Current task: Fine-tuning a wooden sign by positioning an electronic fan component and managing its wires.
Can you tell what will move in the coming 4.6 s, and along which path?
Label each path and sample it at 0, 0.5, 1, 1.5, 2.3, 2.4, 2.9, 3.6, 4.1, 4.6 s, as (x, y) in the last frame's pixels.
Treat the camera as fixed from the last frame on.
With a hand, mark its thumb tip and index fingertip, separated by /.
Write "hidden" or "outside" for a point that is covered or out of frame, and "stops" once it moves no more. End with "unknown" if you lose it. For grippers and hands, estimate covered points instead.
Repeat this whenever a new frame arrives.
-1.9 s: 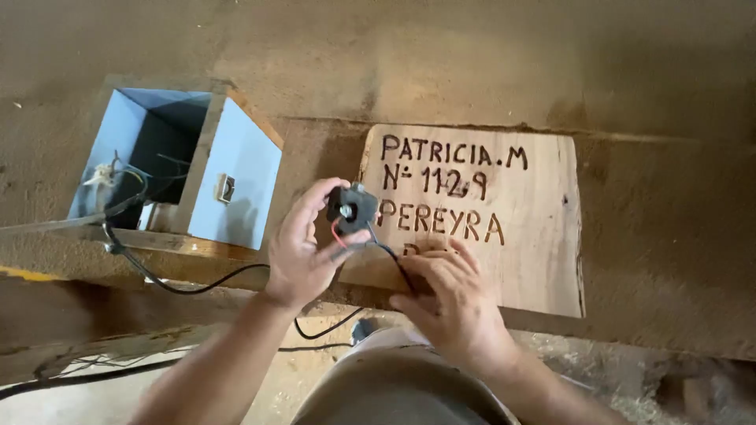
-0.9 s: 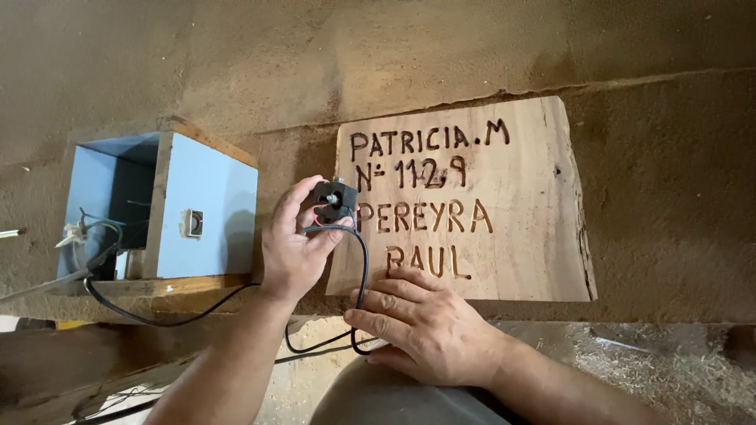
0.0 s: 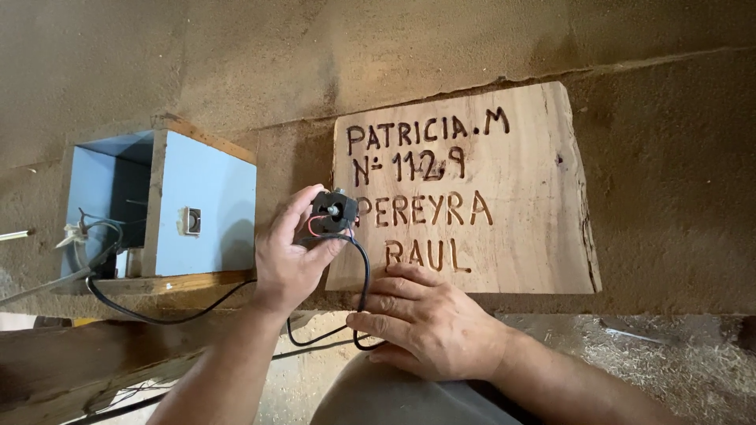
small black motor with attached cord: (333, 214) (334, 212) (336, 202) (337, 218) (336, 196) (335, 195) (340, 192) (344, 192) (338, 194) (351, 193)
left hand: (345, 233)/(316, 189) (347, 231)/(315, 189) (343, 222)/(318, 177) (347, 239)/(320, 192) (346, 217)/(315, 175) (343, 218)/(316, 173) (348, 215)/(320, 173) (350, 217)/(323, 171) (346, 216)/(316, 174) (357, 216)/(329, 172)
right hand: (363, 352)/(351, 321) (363, 357)/(350, 321) (368, 354)/(348, 310) (373, 359)/(353, 318) (372, 356)/(352, 303) (372, 355)/(352, 303) stops

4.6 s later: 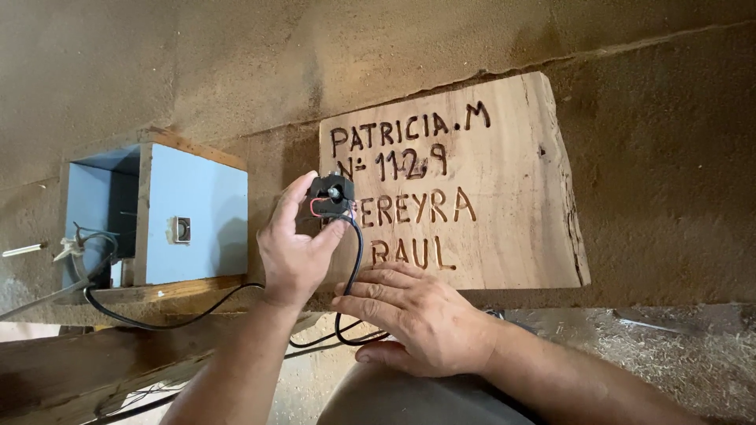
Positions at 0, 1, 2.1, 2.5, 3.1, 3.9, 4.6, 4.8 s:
left hand: (340, 219)/(308, 177) (329, 229)/(303, 186) (341, 224)/(314, 179) (332, 215)/(304, 176) (332, 216)/(302, 177) (336, 231)/(303, 188) (350, 220)/(314, 174) (350, 218)/(322, 169)

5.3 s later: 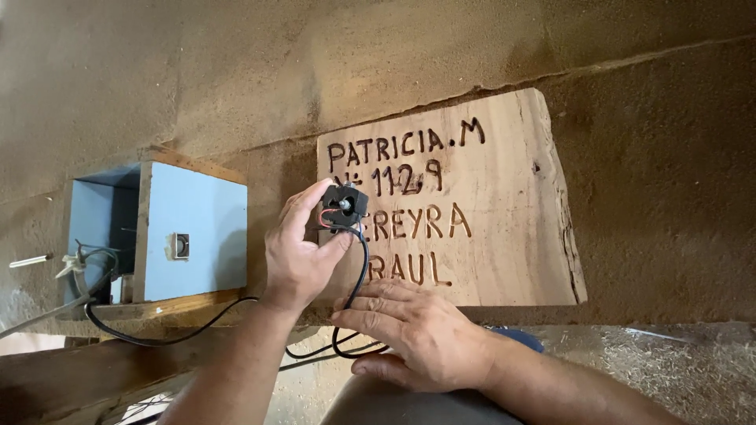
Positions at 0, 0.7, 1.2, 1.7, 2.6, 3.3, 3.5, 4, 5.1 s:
small black motor with attached cord: (344, 207) (341, 209) (338, 216) (339, 228) (344, 236) (340, 236) (340, 236) (341, 226) (345, 211)
left hand: (346, 232)/(324, 184) (342, 230)/(323, 186) (343, 236)/(319, 193) (342, 249)/(321, 206) (351, 256)/(325, 214) (345, 257)/(322, 216) (347, 257)/(321, 215) (342, 243)/(321, 204) (349, 234)/(326, 188)
right hand: (355, 367)/(334, 317) (356, 367)/(335, 317) (357, 366)/(336, 318) (360, 373)/(341, 331) (363, 376)/(343, 339) (366, 378)/(344, 339) (364, 377)/(346, 337) (364, 377)/(346, 332) (371, 377)/(350, 321)

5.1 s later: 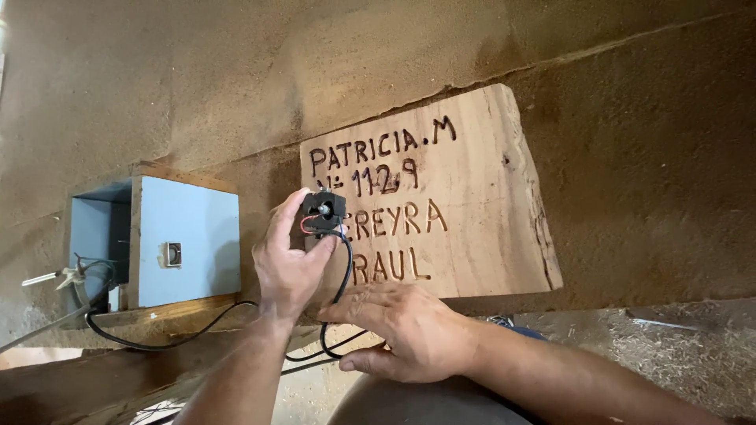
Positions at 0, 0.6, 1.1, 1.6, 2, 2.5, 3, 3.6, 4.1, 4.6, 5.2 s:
small black motor with attached cord: (323, 213) (310, 217) (318, 222) (320, 223) (328, 217) (312, 217) (306, 226) (305, 227) (309, 226) (307, 230) (314, 233)
left hand: (329, 234)/(302, 192) (327, 232)/(288, 199) (335, 238)/(296, 208) (336, 239)/(297, 208) (347, 234)/(313, 194) (331, 228)/(288, 201) (325, 235)/(281, 212) (327, 242)/(284, 213) (318, 242)/(283, 211) (314, 241)/(282, 216) (331, 246)/(293, 217)
right hand: (343, 367)/(324, 316) (351, 385)/(312, 330) (366, 354)/(347, 326) (371, 350)/(349, 322) (365, 344)/(347, 316) (352, 366)/(327, 319) (388, 353)/(341, 328) (388, 350)/(347, 325) (392, 342)/(356, 319) (405, 344)/(358, 319) (404, 346)/(365, 320)

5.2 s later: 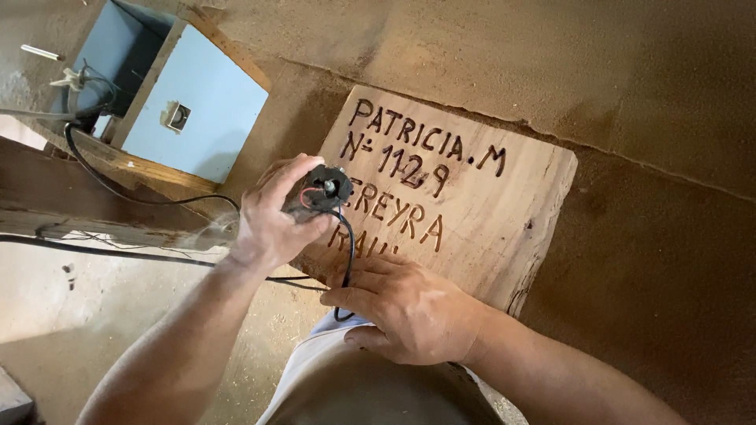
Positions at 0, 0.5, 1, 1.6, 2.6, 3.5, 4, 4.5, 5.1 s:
small black motor with attached cord: (326, 189) (324, 187) (334, 196) (336, 193) (349, 178) (340, 198) (343, 191) (352, 182) (357, 188)
left hand: (334, 211)/(315, 162) (328, 217)/(313, 160) (343, 214)/(324, 167) (345, 216)/(326, 163) (350, 190)/(337, 147) (344, 214)/(328, 169) (346, 203)/(329, 162) (351, 197)/(338, 152) (358, 197)/(346, 157)

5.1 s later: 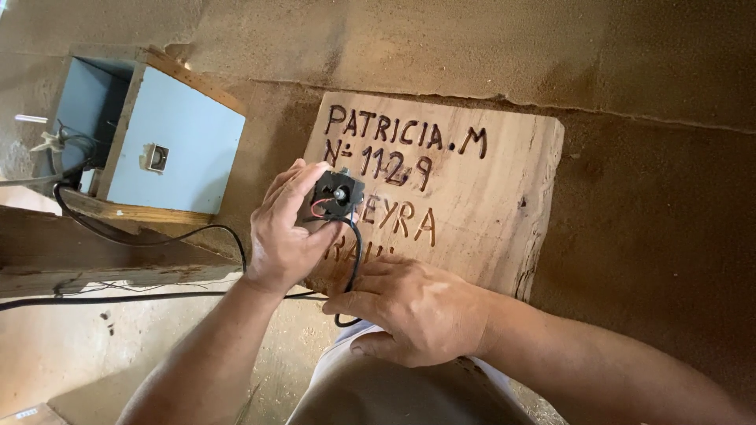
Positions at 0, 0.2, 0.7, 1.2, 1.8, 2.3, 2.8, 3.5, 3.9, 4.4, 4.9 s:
small black motor with attached cord: (338, 195) (335, 198) (328, 197) (333, 200) (336, 191) (336, 190) (332, 201) stops
left hand: (342, 204)/(319, 166) (350, 210)/(318, 170) (334, 212)/(309, 170) (333, 216)/(313, 173) (338, 209)/(313, 165) (344, 206)/(312, 166) (344, 211)/(311, 173) (344, 219)/(313, 179) (345, 228)/(318, 183) (343, 212)/(314, 178) (340, 217)/(316, 178)
right hand: (355, 350)/(329, 308) (355, 353)/(330, 311) (353, 352)/(330, 314) (358, 354)/(330, 308) (354, 353)/(331, 310) (349, 356)/(331, 308) (351, 358)/(330, 316) (353, 360)/(336, 321) stops

